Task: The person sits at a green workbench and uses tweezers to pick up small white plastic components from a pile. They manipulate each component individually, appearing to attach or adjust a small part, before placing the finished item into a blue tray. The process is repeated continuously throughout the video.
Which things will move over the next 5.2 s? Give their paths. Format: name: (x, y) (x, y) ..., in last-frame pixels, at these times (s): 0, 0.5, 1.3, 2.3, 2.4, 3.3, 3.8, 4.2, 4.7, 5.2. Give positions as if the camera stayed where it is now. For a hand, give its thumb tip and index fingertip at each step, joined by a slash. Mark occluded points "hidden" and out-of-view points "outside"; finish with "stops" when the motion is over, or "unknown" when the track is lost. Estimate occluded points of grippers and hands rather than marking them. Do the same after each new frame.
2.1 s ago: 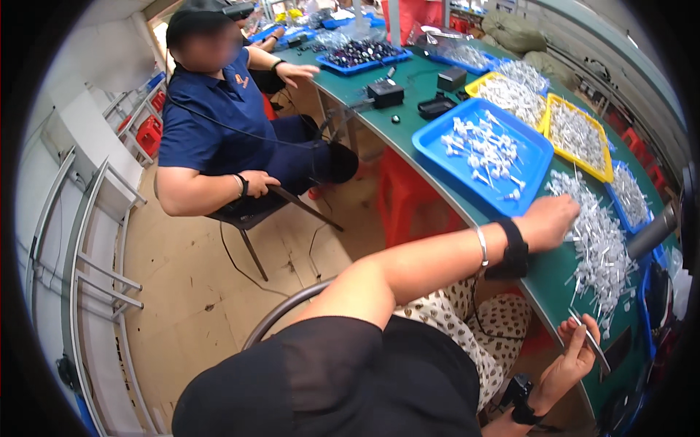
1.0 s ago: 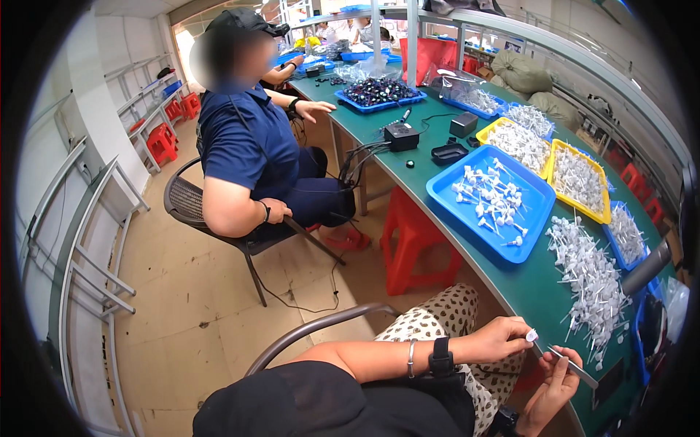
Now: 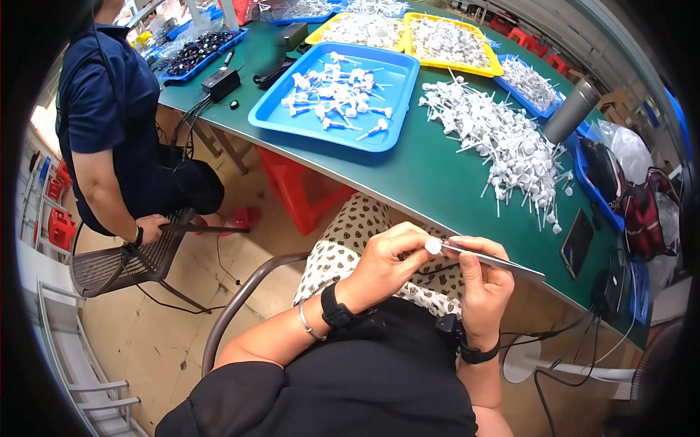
metal tweezers: (494, 261) (512, 255) (499, 262) (491, 258) (491, 258) (492, 259) (487, 260) stops
white plastic component with stem: (433, 246) (143, 82) (436, 250) (431, 254) stops
left hand: (430, 250)/(436, 241) (157, 74)/(148, 67) (433, 256)/(442, 245) (430, 260)/(438, 249) (430, 260)/(439, 249) (427, 257)/(435, 249) stops
right hand: (460, 251)/(459, 240) (491, 248)/(486, 235) (464, 253)/(465, 242) (456, 251)/(452, 246) (456, 250)/(452, 246) (455, 252)/(451, 247) (448, 255)/(446, 248) stops

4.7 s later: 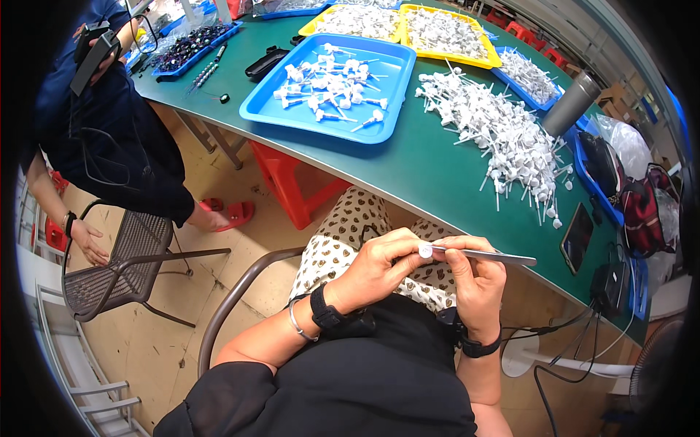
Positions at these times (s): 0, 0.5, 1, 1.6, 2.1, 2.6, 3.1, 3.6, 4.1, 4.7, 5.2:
metal tweezers: (486, 256) (484, 255) (483, 252) (485, 252) (485, 251) (482, 258) (481, 258) (476, 265) (496, 252) (521, 249) (559, 250)
white plastic component with stem: (425, 250) (426, 250) (424, 251) (424, 250) (425, 249) (426, 249) (425, 251) (424, 253) (419, 246) (364, 103) hidden
left hand: (425, 257)/(432, 251) (423, 256)/(430, 247) (423, 256)/(429, 247) (421, 256)/(429, 247) (422, 255)/(429, 247) (422, 255)/(429, 244) (423, 256)/(428, 246) (423, 258)/(430, 247) (423, 253)/(436, 245) (371, 121)/(372, 112) (481, 190)/(483, 174)
right hand: (447, 249)/(443, 244) (446, 248)/(442, 242) (448, 246)/(445, 241) (449, 246)/(443, 243) (448, 247)/(443, 242) (441, 251)/(442, 241) (441, 251)/(440, 242) (436, 253)/(437, 249) (460, 247)/(461, 236) (495, 241)/(495, 229) (541, 238)/(537, 229)

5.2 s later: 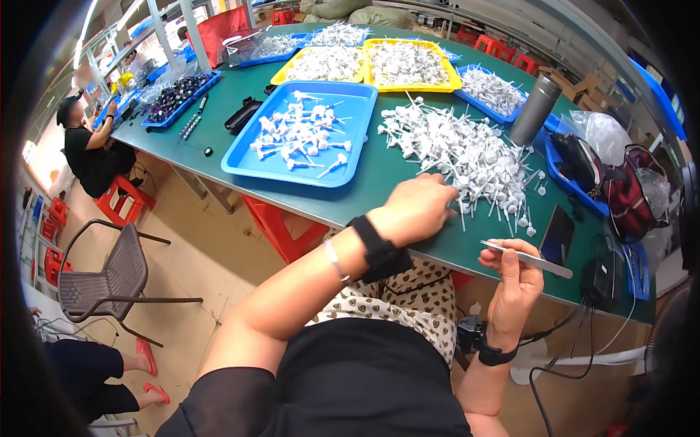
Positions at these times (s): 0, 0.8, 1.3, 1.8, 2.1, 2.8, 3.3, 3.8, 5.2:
metal tweezers: (528, 259) (530, 256) (526, 256) (472, 270) (463, 275) (455, 282) (482, 264) (483, 263) (456, 277)
white plastic component with stem: hidden hidden (421, 178) (405, 261) (408, 269) (405, 268) (397, 255) (395, 248) (402, 274)
left hand: (448, 214)/(450, 198) (457, 201)/(456, 190) (413, 190)/(412, 177) (405, 270)/(410, 263) (405, 278)/(409, 271) (404, 281)/(410, 274) (399, 261)/(411, 269) (395, 248)/(409, 261) (398, 284)/(404, 274)
right hand: (508, 250)/(504, 242) (512, 246)/(506, 239) (503, 248)/(499, 240) (442, 267)/(440, 253) (425, 273)/(425, 263) (418, 277)/(421, 266) (454, 257)/(453, 246) (455, 257)/(454, 246) (416, 273)/(416, 267)

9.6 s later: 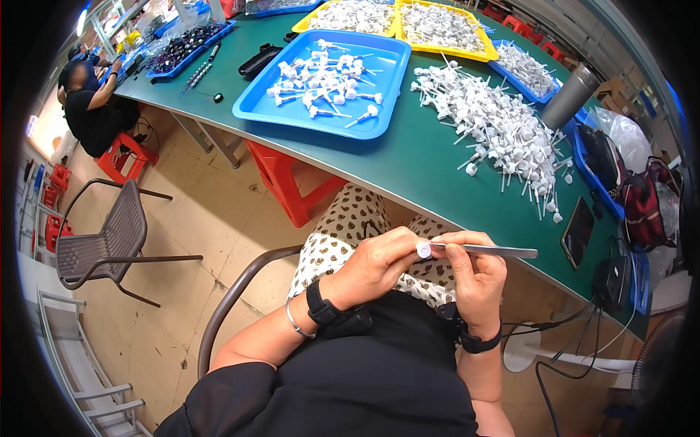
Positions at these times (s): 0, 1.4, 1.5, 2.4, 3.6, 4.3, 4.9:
metal tweezers: (486, 249) (484, 254) (486, 254) (483, 256) (497, 251) (526, 246) (559, 244)
white plastic component with stem: (423, 250) (424, 248) (424, 248) (424, 249) (417, 243) (382, 129) (379, 111)
left hand: (418, 256)/(429, 245) (417, 255)/(431, 241) (417, 255)/(431, 240) (417, 257)/(429, 245) (418, 251)/(434, 246) (379, 143)/(387, 137) (484, 168)/(486, 163)
right hand: (447, 244)/(442, 240) (443, 248)/(441, 242) (443, 247)/(441, 242) (439, 249)/(439, 242) (457, 245)/(459, 232) (498, 237)/(497, 223) (540, 226)/(532, 216)

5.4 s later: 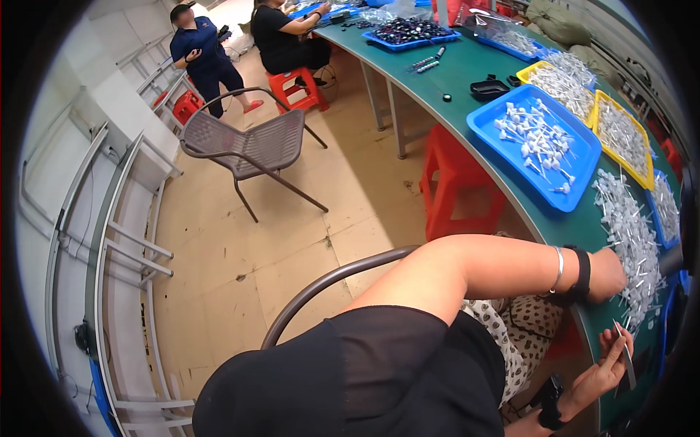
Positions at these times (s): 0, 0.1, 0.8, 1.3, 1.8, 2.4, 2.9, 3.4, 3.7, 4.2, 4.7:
metal tweezers: (626, 354) (626, 352) (626, 355) (592, 337) (587, 339) (583, 338) (579, 338) stops
left hand: (598, 292)/(601, 287) (601, 294)/(606, 287) (623, 278)/(622, 272) (546, 319)/(553, 312) (548, 313)/(551, 310) (546, 310)/(553, 304) (539, 313)/(548, 305) stops
right hand: (621, 341)/(620, 328) (621, 339)/(619, 327) (623, 343)/(621, 330) (582, 327)/(586, 314) (576, 325)/(576, 315) (566, 322)/(573, 312) (557, 320)/(561, 313) (554, 317)/(557, 311) stops

